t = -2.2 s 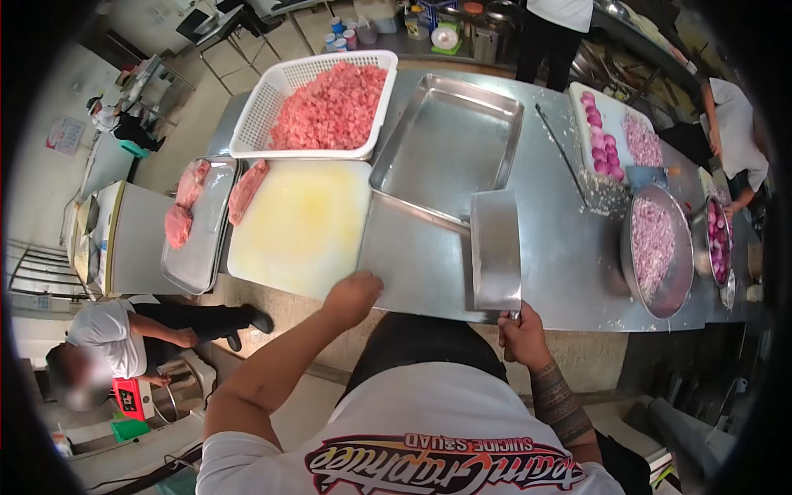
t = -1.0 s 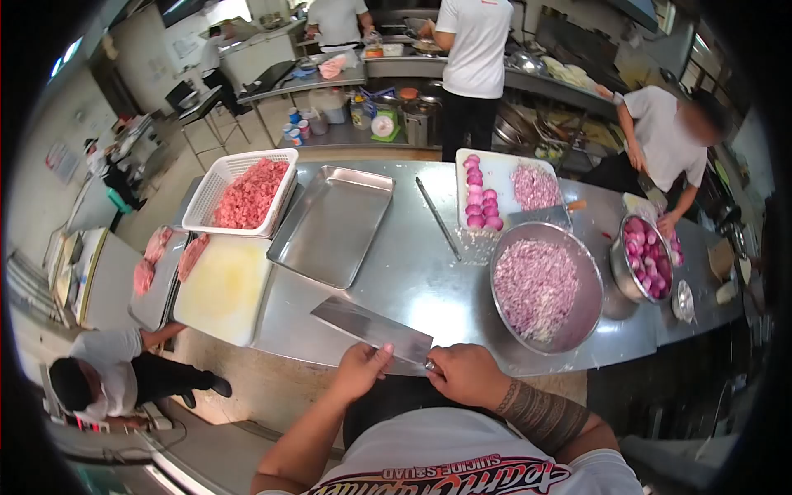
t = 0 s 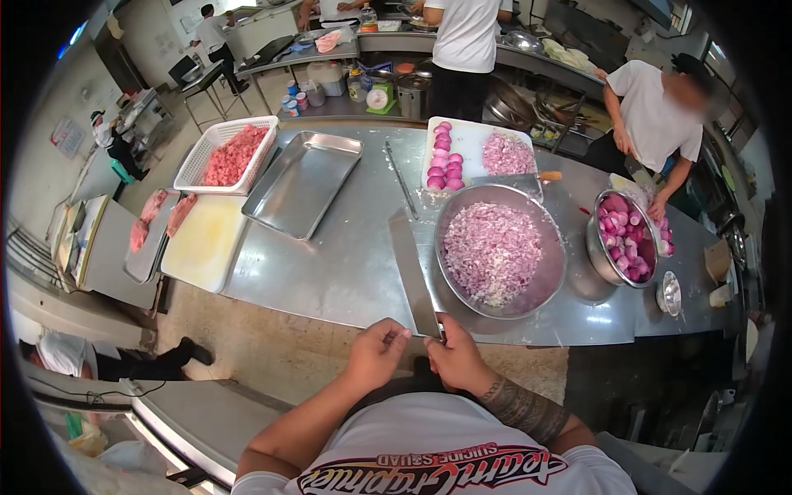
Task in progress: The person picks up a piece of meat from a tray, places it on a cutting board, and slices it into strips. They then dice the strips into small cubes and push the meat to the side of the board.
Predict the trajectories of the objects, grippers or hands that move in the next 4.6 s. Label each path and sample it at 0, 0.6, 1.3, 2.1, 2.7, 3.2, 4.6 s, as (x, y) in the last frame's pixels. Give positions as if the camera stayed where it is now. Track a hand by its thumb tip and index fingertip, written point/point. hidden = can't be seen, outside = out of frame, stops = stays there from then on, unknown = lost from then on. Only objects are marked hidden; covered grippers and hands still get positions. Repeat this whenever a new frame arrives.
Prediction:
steel cleaver: (413, 275) (348, 269) (227, 259) (207, 241) (197, 241) (185, 236) (185, 219)
long piece of raw meat: (181, 214) (181, 214) (181, 214) (187, 212) (189, 238) (193, 250) (191, 237)
left hand: (407, 332)/(403, 338) (351, 319)/(350, 323) (196, 272)/(197, 268) (187, 216)/(188, 205) (190, 246)/(189, 227) (189, 260)/(193, 256) (189, 246)/(188, 236)
right hand: (425, 341)/(424, 319) (364, 323)/(366, 305) (233, 296)/(238, 288) (195, 276)/(206, 269) (191, 276)/(202, 267) (185, 261)/(191, 255) (189, 253)/(192, 245)

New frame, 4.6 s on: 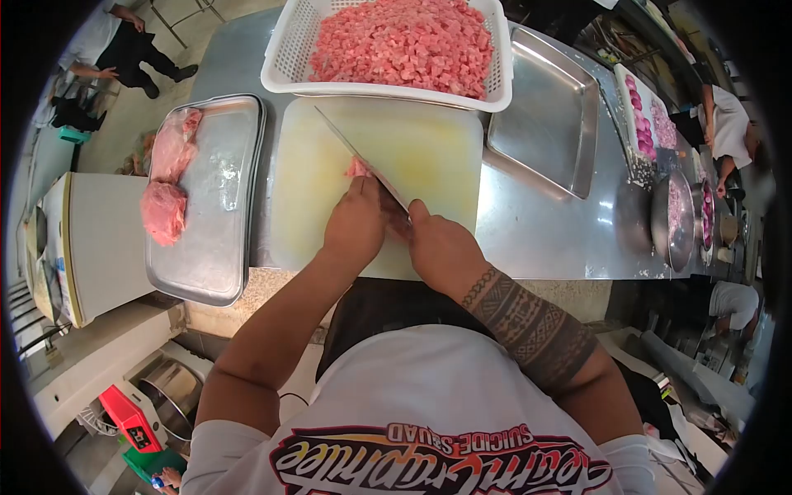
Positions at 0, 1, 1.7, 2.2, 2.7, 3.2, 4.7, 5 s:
steel cleaver: (363, 161) (412, 167) (490, 176) (413, 216) (395, 202) (357, 173) (427, 183) (416, 188)
long piece of raw meat: (377, 196) (390, 210) (390, 206) (391, 210) (390, 211) (386, 201) (403, 209) (402, 208)
left hand: (379, 215)/(369, 193) (387, 215)/(375, 189) (432, 198)/(441, 182) (391, 216)/(378, 197) (385, 216)/(374, 201) (384, 220)/(374, 202) (385, 203)/(383, 190) (390, 220)/(382, 203)
right hand: (418, 237)/(420, 220) (467, 238)/(470, 223) (507, 271)/(513, 256) (474, 302)/(477, 286) (459, 294)/(462, 276) (419, 240)/(416, 224) (475, 264)/(482, 252) (475, 271)/(481, 259)

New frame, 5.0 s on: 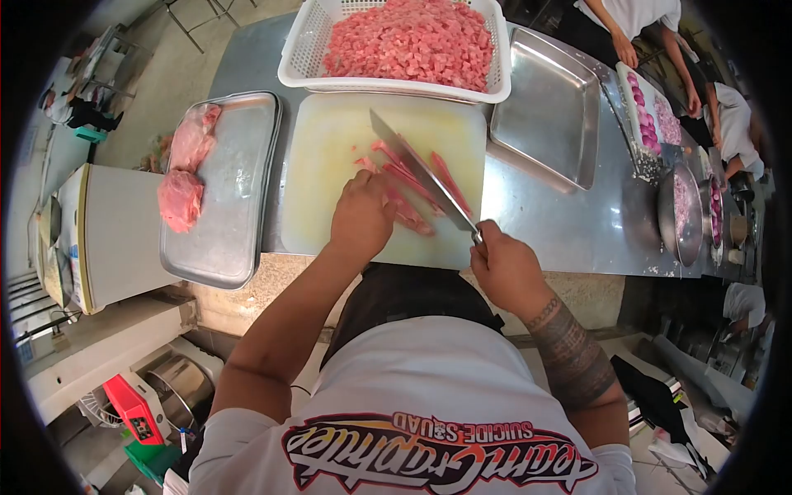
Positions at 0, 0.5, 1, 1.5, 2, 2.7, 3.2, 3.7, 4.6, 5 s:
steel cleaver: (420, 171) (406, 190) (389, 184) (396, 186) (385, 181) (383, 170) (397, 158) (396, 206) (490, 238) (492, 240)
long piece of raw meat: (407, 191) (407, 188) (406, 187) (411, 185) (410, 185) (412, 182) (413, 184) (428, 185) (417, 203) (425, 202)
left hand: (396, 202)/(389, 186) (392, 206)/(382, 188) (390, 207)/(380, 187) (393, 208)/(384, 191) (390, 206)/(381, 194) (391, 213)/(379, 195) (396, 204)/(388, 183) (417, 173)/(422, 165) (403, 234)/(436, 186) (399, 233)/(444, 187)
right hand: (478, 250)/(483, 239) (467, 267)/(472, 254) (446, 253)/(446, 239) (462, 260)/(464, 247) (443, 255)/(444, 239) (439, 239)/(443, 225) (463, 221)/(465, 210) (442, 269)/(443, 263) (452, 300)/(458, 301) (450, 299)/(456, 301)

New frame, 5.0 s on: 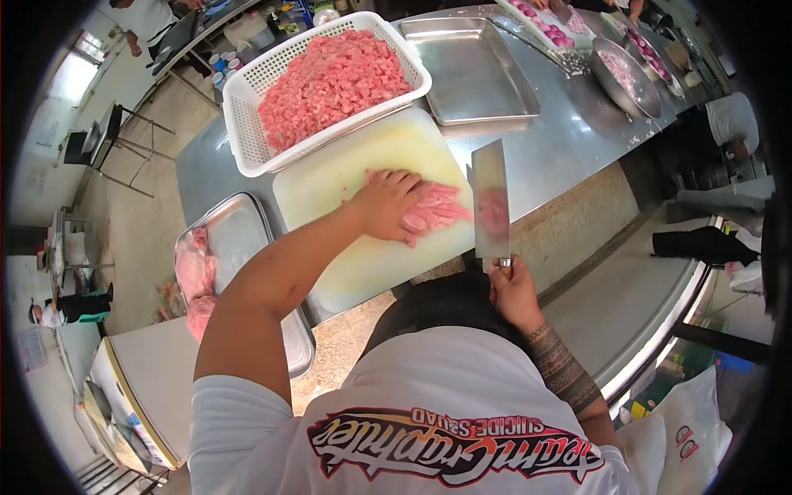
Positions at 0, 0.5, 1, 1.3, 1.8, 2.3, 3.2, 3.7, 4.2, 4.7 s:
steel cleaver: (491, 200) (440, 172) (436, 170) (438, 168) (439, 164) (444, 162) (439, 163) (416, 175) (424, 174) (410, 169)
long piece of raw meat: (421, 205) (378, 209) (408, 192) (408, 192) (371, 217) (380, 206) (375, 214) stops
left hand: (416, 242)/(428, 183) (408, 227)/(367, 197) (559, 291)/(558, 285) (547, 285)/(534, 285) (408, 175)/(401, 175) (371, 178)/(370, 176) (404, 213)/(356, 190) (417, 198)/(370, 177) (397, 194)/(378, 181) (401, 196)/(380, 183)
right hand: (490, 268)/(494, 267) (481, 232)/(491, 226) (489, 221)/(496, 211) (494, 214)/(499, 206) (494, 215)/(491, 199) (492, 219)/(492, 203) (490, 218)/(489, 200) (472, 216)/(469, 202) (481, 214)/(480, 204) (468, 211)/(474, 204)

